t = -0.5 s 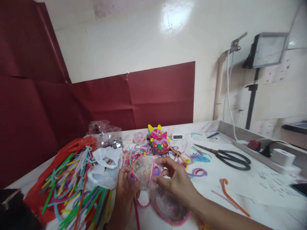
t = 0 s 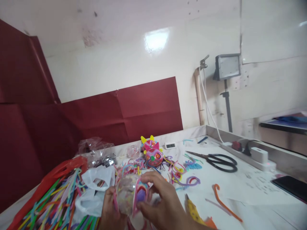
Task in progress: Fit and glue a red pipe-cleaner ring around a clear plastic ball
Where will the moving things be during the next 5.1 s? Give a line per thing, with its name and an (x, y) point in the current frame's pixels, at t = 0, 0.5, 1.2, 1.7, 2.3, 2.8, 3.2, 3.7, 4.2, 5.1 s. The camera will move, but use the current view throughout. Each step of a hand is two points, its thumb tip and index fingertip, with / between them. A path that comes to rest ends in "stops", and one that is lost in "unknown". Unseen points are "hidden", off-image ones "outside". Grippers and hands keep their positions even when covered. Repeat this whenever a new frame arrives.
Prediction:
clear plastic ball: (127, 195) (128, 194) (133, 187) (134, 188) (134, 188) (134, 187) (131, 190) (131, 190) (131, 192) (133, 192)
pink and purple pipe-cleaner eye: (120, 199) (116, 201) (122, 196) (123, 195) (124, 194) (122, 192) (120, 191) (120, 192) (118, 193) hidden
pink and purple pipe-cleaner eye: (141, 195) (142, 195) (146, 183) (146, 182) (146, 182) (148, 181) (149, 189) (150, 196) stops
right hand: (144, 204)/(140, 183) (145, 204)/(141, 182) (141, 190)/(145, 178) (141, 190)/(146, 177) (142, 189)/(146, 178) (144, 180)/(150, 173) (144, 182)/(145, 178) (158, 189)/(154, 185) (190, 203)/(184, 199) (211, 201)/(209, 199)

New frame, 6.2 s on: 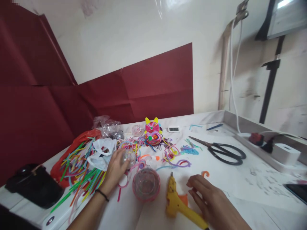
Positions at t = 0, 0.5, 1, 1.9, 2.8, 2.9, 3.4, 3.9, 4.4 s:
clear plastic ball: (129, 158) (128, 156) (128, 153) (154, 168) (140, 160) (134, 162) (133, 157) (136, 158) (143, 181)
clear half-sphere with pink rim: (146, 185) (146, 185) (146, 185) (146, 185) (146, 185) (146, 185) (146, 185) (146, 172) (144, 168)
left hand: (128, 158)/(128, 150) (131, 162)/(125, 149) (130, 159)/(122, 141) (142, 173)/(145, 171) (126, 153)/(135, 150) (125, 153)/(136, 152) (122, 153)/(126, 146) (125, 155)/(127, 149) (129, 166)/(133, 166)
right hand: (192, 189)/(186, 189) (192, 190)/(185, 192) (187, 185)/(185, 187) (157, 175)/(163, 173) (136, 167)/(143, 162) (132, 169)/(139, 164) (157, 177)/(153, 178) (155, 162)/(153, 163) unknown

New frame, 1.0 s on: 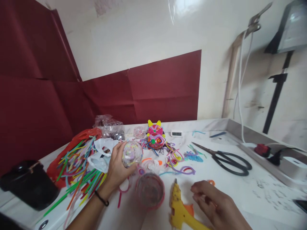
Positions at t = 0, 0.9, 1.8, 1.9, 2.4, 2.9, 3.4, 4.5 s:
clear plastic ball: (132, 155) (161, 175) (141, 164) (135, 166) (132, 159) (134, 161) (138, 184) (134, 191)
clear half-sphere with pink rim: (150, 191) (150, 191) (150, 191) (150, 191) (149, 190) (149, 176) (149, 173) (149, 173)
left hand: (134, 161)/(127, 142) (151, 178)/(154, 176) (132, 155)/(140, 153) (131, 155)/(141, 154) (125, 155)/(130, 147) (129, 157)/(131, 151) (134, 169)/(137, 170) (134, 183)/(143, 189)
right hand: (195, 194)/(192, 195) (170, 182)/(173, 179) (146, 171)/(151, 166) (142, 173)/(147, 168) (161, 183)/(157, 184) (158, 166)/(156, 167) unknown

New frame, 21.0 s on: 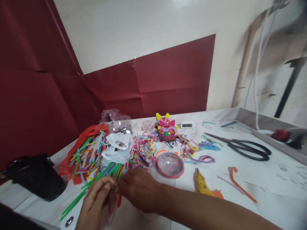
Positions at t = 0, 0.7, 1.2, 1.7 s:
red pipe cleaner: (120, 197) (150, 154) (189, 139) (243, 140)
left hand: (113, 182)/(116, 186) (129, 163)/(132, 164) (128, 166)/(134, 156) (160, 153)/(159, 157)
right hand: (122, 193)/(124, 193) (151, 149)/(149, 168) (205, 121)/(193, 128) (271, 127)/(246, 130)

